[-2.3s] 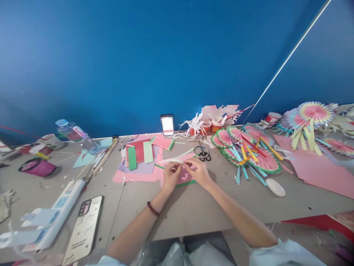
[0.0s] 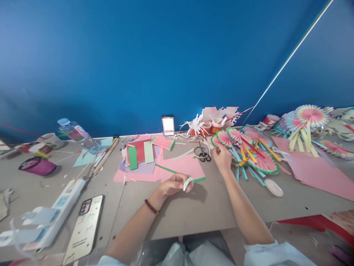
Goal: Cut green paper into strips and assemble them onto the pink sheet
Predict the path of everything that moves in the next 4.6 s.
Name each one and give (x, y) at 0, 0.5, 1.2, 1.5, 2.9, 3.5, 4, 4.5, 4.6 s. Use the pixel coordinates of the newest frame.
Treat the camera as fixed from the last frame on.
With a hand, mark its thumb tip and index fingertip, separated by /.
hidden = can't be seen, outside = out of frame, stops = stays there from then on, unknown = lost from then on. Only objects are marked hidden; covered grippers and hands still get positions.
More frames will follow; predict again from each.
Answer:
long light green paper strip: (188, 182) (180, 168) (188, 164) (186, 160) (178, 179) stops
left hand: (184, 187)/(183, 189) (180, 169)/(177, 173) (184, 166)/(182, 168) (182, 165)/(181, 166) (168, 184)/(169, 184) (165, 186)/(167, 179) (166, 185)/(169, 180) stops
right hand: (215, 148)/(214, 144) (184, 170)/(183, 167) (187, 163)/(186, 163) (190, 158)/(191, 157) (185, 176)/(184, 177) (187, 179)/(185, 175) stops

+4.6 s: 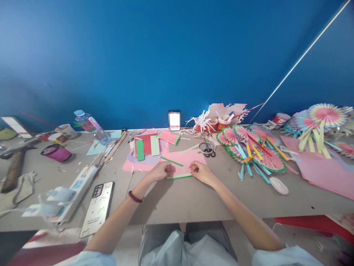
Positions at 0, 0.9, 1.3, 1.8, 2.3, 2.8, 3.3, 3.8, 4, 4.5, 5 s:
left hand: (172, 176)/(173, 173) (173, 177)/(173, 174) (171, 176)/(174, 174) (171, 176)/(174, 175) (172, 176)/(174, 175) (170, 173)/(175, 168) (169, 182)/(172, 178) (175, 188)/(176, 177) (177, 188)/(177, 176) stops

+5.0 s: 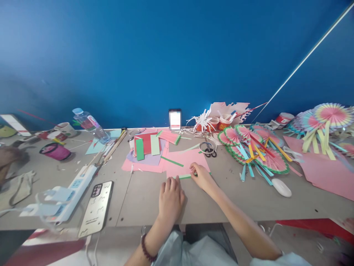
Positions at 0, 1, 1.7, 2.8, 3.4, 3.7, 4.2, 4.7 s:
left hand: (178, 190)/(179, 176) (186, 191)/(185, 176) (188, 191)/(188, 175) (191, 193)/(190, 176) (183, 190)/(186, 176) (178, 192)/(181, 177) (178, 187)/(180, 176) (182, 166)/(182, 167)
right hand: (193, 174)/(189, 171) (192, 173)/(190, 171) (194, 174)/(190, 172) (199, 179)/(190, 174) (200, 184)/(192, 175) (201, 183)/(194, 175) (202, 185)/(192, 173) (199, 164)/(194, 158)

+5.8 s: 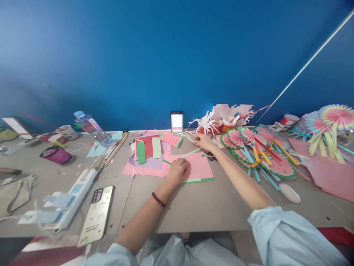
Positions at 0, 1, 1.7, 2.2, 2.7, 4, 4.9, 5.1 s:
short light green paper strip: (191, 140) (209, 179) (207, 180) (209, 179) (208, 179) (208, 179) (196, 171) (194, 168)
left hand: (187, 167)/(189, 167) (196, 182)/(200, 182) (197, 183)/(200, 184) (197, 183)/(200, 184) (197, 183)/(200, 184) (198, 182)/(200, 184) (197, 169)/(193, 172) (195, 166)/(193, 172)
right hand: (195, 141)/(194, 142) (213, 178)/(214, 179) (213, 180)/(212, 180) (217, 177)/(217, 178) (217, 179)/(219, 179) (217, 179)/(219, 180) (200, 175)/(202, 178) (209, 161)/(207, 161)

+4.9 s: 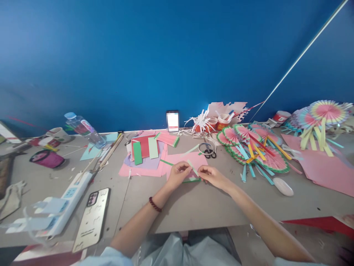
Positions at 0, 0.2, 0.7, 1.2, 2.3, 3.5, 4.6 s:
short light green paper strip: (193, 169) (191, 167) (189, 166) (186, 167) (187, 164) (190, 164) hidden
thin roll of double-sided tape: (206, 149) (206, 149) (206, 149) (192, 152) (192, 165) (194, 165) (195, 167)
left hand: (193, 167)/(190, 171) (192, 165)/(189, 170) (189, 164)/(187, 169) (189, 170)/(192, 171) (185, 163)/(186, 167) (188, 163)/(186, 167) (183, 168)/(183, 170)
right hand: (196, 173)/(199, 177) (205, 159)/(203, 159) (208, 151)/(206, 152) (193, 161)/(193, 161) (193, 164)/(191, 162) (192, 163)/(196, 167) (196, 161)/(197, 160)

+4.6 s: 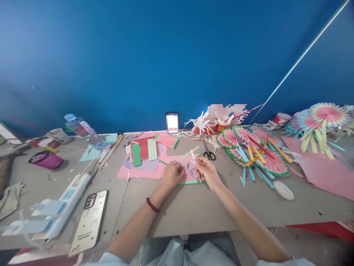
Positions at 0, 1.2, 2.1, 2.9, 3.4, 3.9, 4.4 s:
thin roll of double-sided tape: (194, 169) (187, 165) (183, 164) (169, 156) stops
black-handled scissors: (209, 154) (209, 154) (213, 155) (200, 165) (193, 166) stops
left hand: (182, 170)/(183, 172) (187, 164)/(186, 159) (185, 163)/(185, 161) (172, 156)/(169, 150) (173, 157)/(170, 151) (175, 158)/(171, 151) (175, 158)/(172, 151)
right hand: (195, 163)/(197, 162) (190, 170)/(186, 162) (212, 158)/(214, 158) (196, 168)/(198, 165) (195, 172)/(195, 167) (194, 172)/(193, 169) (192, 171)/(194, 171)

